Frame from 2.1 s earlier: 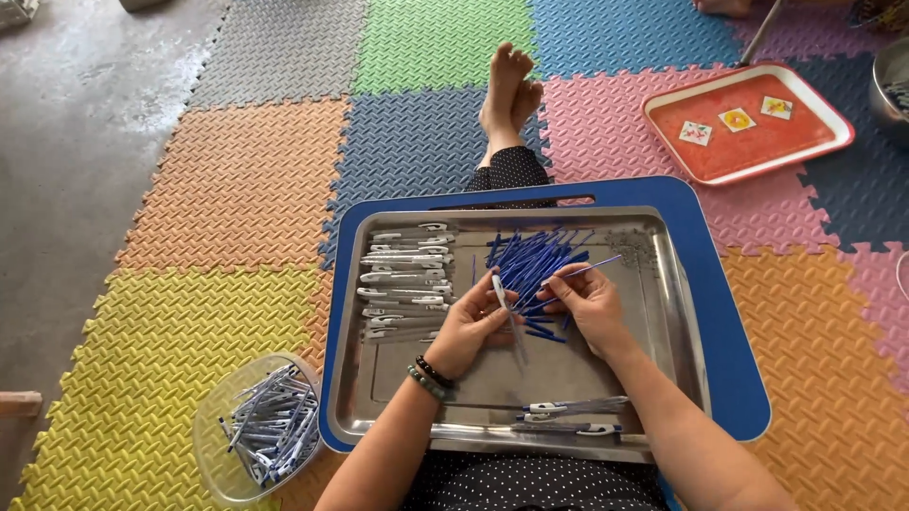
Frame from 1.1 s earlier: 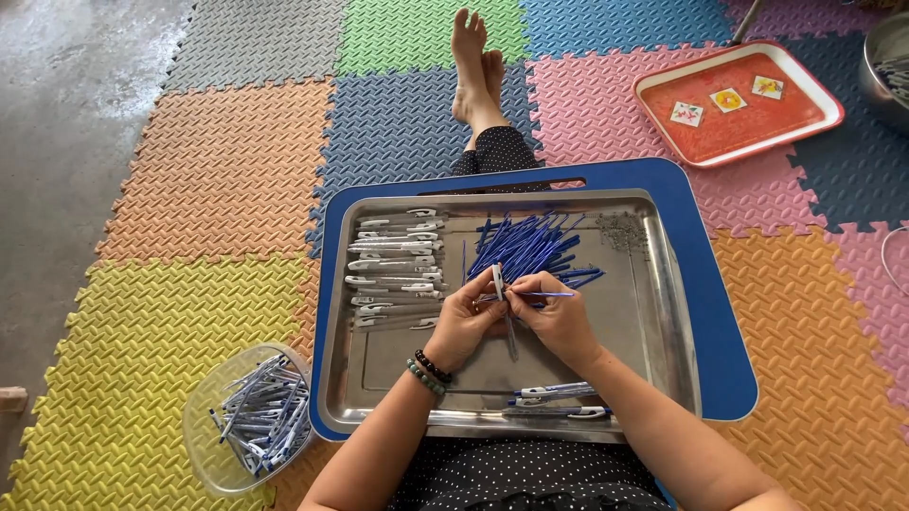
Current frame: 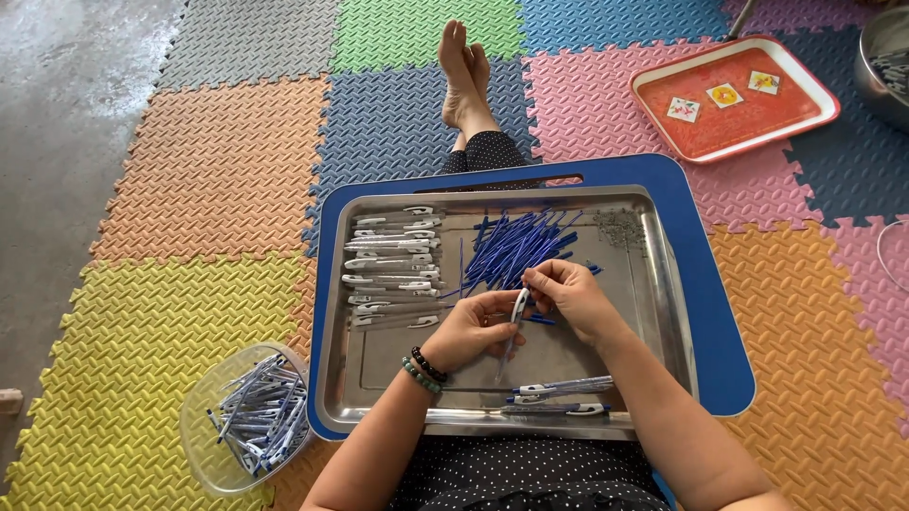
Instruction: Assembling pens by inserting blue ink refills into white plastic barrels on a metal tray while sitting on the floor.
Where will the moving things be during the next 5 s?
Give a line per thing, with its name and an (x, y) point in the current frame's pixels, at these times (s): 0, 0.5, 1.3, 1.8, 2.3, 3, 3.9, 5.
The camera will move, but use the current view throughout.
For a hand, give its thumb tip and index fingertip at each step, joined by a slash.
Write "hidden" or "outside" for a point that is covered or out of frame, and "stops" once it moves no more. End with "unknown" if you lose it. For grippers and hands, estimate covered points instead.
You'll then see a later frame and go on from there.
white pen barrel: (513, 326) (506, 341) (479, 320) (462, 298) hidden hidden hidden hidden
white pen barrel: (562, 385) (562, 385) (562, 385) (562, 385) (562, 385) (567, 380) (499, 307) (505, 301)
blue ink refill: (541, 261) (549, 252) (531, 272) (570, 246) (664, 205) hidden (552, 264) (543, 285)
left hand: (515, 330)/(522, 295) (510, 326)/(521, 289) (485, 297)/(500, 291) (462, 268)/(461, 238) (397, 224)/(412, 215) (541, 391)/(542, 378) (480, 269)/(492, 264) (509, 312)/(498, 268)
right hand: (525, 268)/(526, 281) (545, 250)/(546, 254) (555, 253)/(540, 257) (572, 246)/(563, 245) (653, 206)/(650, 207) (541, 317)/(534, 314) (519, 281)/(521, 277) (502, 295)/(509, 289)

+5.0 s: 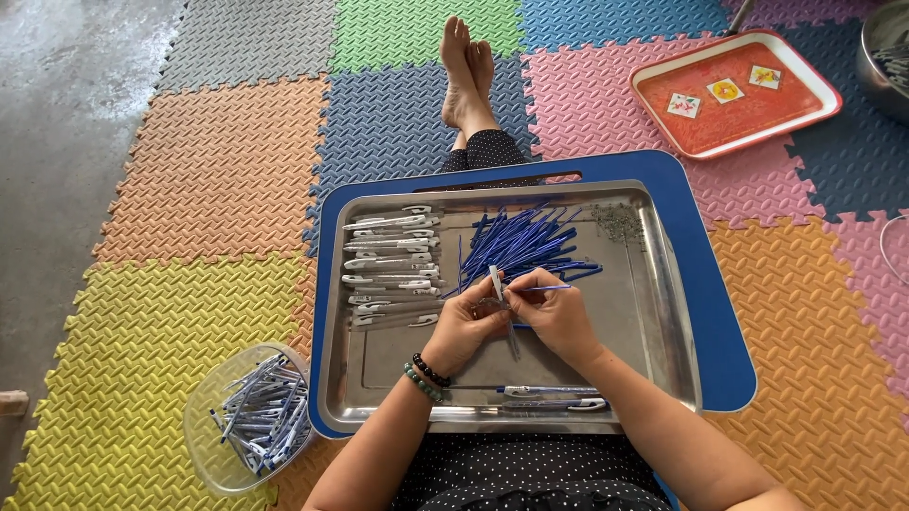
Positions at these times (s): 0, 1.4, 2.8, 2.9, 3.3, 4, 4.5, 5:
white pen barrel: (503, 305) (514, 342) (489, 337) (486, 333) (463, 297) (401, 215) hidden hidden
blue ink refill: (541, 288) (573, 242) (526, 277) (528, 270) (524, 280) (636, 206) (639, 213) (506, 332)
left hand: (508, 316)/(497, 271) (517, 343)/(526, 311) (493, 311)/(502, 303) (494, 307)/(502, 302) (474, 279)/(486, 288) (398, 220)/(406, 202) (408, 229)/(409, 205) (537, 410)/(542, 389)
right hand: (501, 298)/(507, 292) (592, 228)/(576, 229) (528, 274)/(519, 269) (521, 281)/(516, 276) (527, 269)/(523, 276) (626, 204)/(628, 210) (623, 215)/(623, 222) (521, 336)/(518, 332)

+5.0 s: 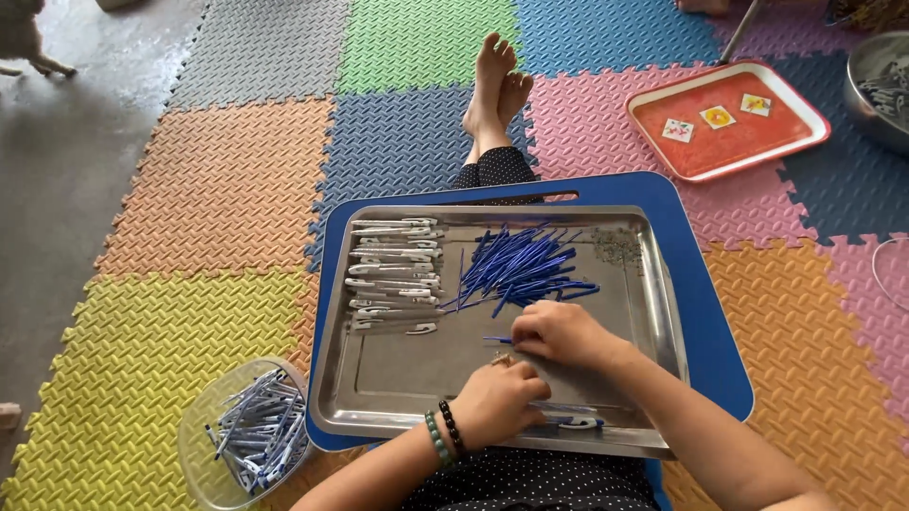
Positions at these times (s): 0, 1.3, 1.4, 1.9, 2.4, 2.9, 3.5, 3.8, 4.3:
white pen barrel: (551, 405) (517, 296) (497, 293) (492, 314) (502, 312) (503, 313) (500, 317) (516, 328) (520, 348)
blue ink refill: (508, 341) (556, 270) (561, 269) (545, 280) (545, 287) (540, 292) (530, 270) (524, 270) (573, 258)
left hand: (539, 419)/(543, 398) (504, 302)/(499, 278) (495, 280)/(480, 264) (493, 307)/(476, 260) (500, 309)/(499, 277) (504, 310)/(495, 277) (503, 309)/(498, 278) (514, 329)/(515, 298) (520, 353)/(530, 308)
right hand: (523, 345)/(520, 341) (531, 280)/(532, 281) (531, 282)/(531, 287) (524, 288)/(524, 286) (510, 302)/(512, 294) (507, 304)/(511, 295) (516, 287)/(539, 248) (521, 275)/(522, 289) (593, 239)/(580, 244)

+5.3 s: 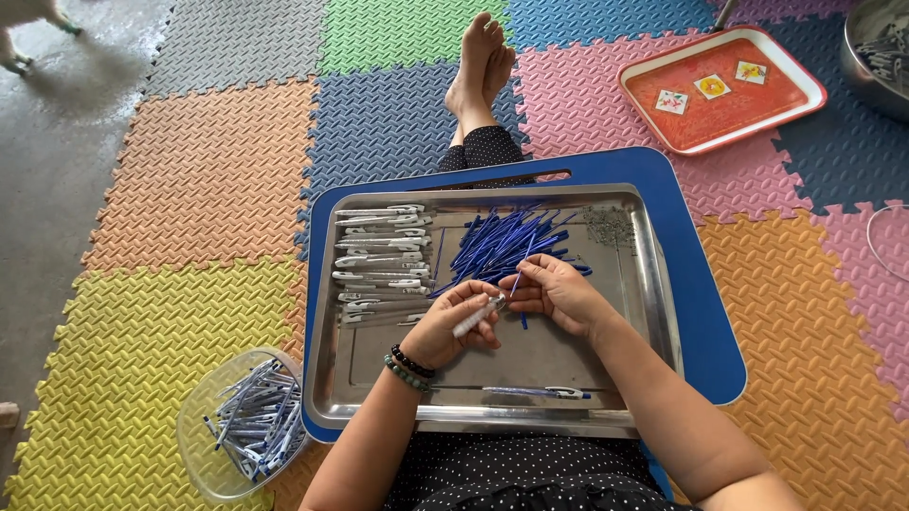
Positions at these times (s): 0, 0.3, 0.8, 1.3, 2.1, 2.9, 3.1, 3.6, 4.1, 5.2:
white pen barrel: (479, 315) (463, 293) (399, 246) hidden hidden hidden hidden hidden hidden hidden
white pen barrel: (537, 390) (537, 390) (537, 390) (537, 390) (566, 392) (571, 397) (572, 396) (572, 393) (537, 323) (498, 312)
blue ink refill: (521, 265) (508, 277) (604, 221) (441, 327) (582, 239) (567, 279) (569, 278) (568, 279) (601, 245) (541, 282)
left hand: (481, 295)/(492, 289) (468, 284)/(483, 286) (411, 259)/(409, 239) (392, 247)/(400, 224) (562, 408)/(561, 387) (554, 400)/(569, 391) (552, 397)/(570, 391) (550, 389)/(569, 382) (527, 322)/(540, 318) (499, 311)/(497, 276)
right hand: (526, 261)/(523, 267) (510, 277)/(512, 278) (598, 239)/(605, 230) (452, 328)/(439, 322) (581, 262)/(581, 254) (574, 282)/(572, 272) (576, 285)/(574, 272) (574, 285)/(572, 274) (589, 265)/(589, 265) (506, 300)/(513, 290)

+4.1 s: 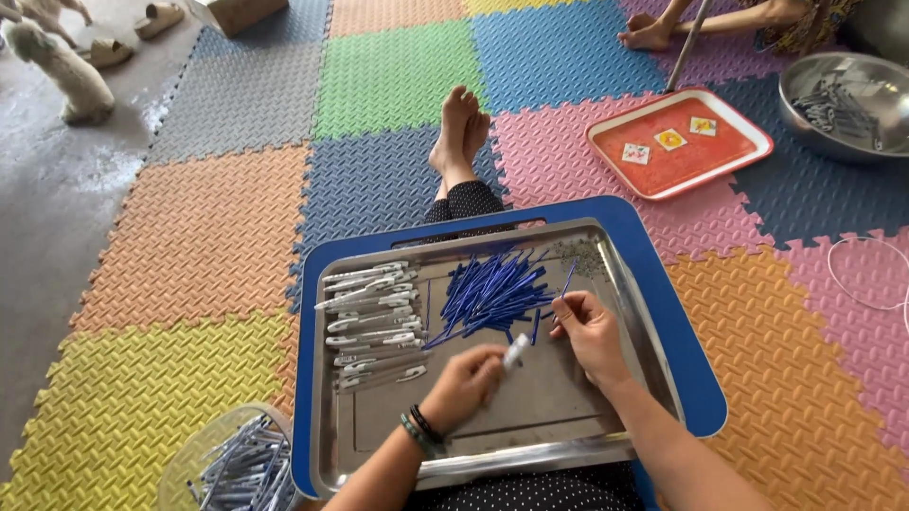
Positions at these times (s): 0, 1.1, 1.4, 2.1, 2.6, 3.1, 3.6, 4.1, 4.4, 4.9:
white pen barrel: (507, 362) (472, 353) (475, 354) (474, 354) (475, 354) (469, 352) (488, 363) (484, 382) (484, 370) (469, 356)
blue ink refill: (565, 287) (512, 324) (514, 325) (513, 328) (507, 336) (508, 308) (495, 298) (534, 307) (497, 300) (513, 311)
left hand: (501, 363)/(514, 358) (475, 353)/(472, 320) (478, 354)/(471, 322) (477, 353)/(474, 321) (477, 353)/(470, 322) (474, 348)/(469, 320) (489, 373)/(493, 345) (488, 387)/(492, 339) (487, 375)/(489, 336) (472, 342)/(477, 339)
right hand: (555, 306)/(556, 306) (480, 342)/(486, 332) (480, 345)/(486, 335) (480, 342)/(488, 336) (477, 348)/(483, 339) (493, 333)/(511, 279) (498, 305)/(500, 319) (538, 277)/(534, 285) (486, 325)/(487, 329) (514, 302)/(511, 316)

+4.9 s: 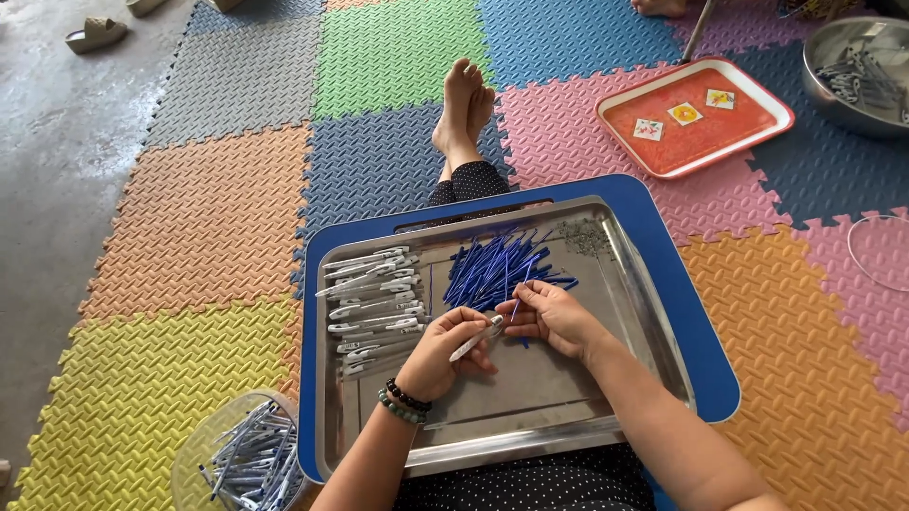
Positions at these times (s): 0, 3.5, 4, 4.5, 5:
blue ink refill: (521, 291) (638, 253) stops
bunch of white pens: hidden hidden hidden (159, 460) (517, 351)
right hand: (522, 282)/(519, 296) (623, 262)/(634, 270) stops

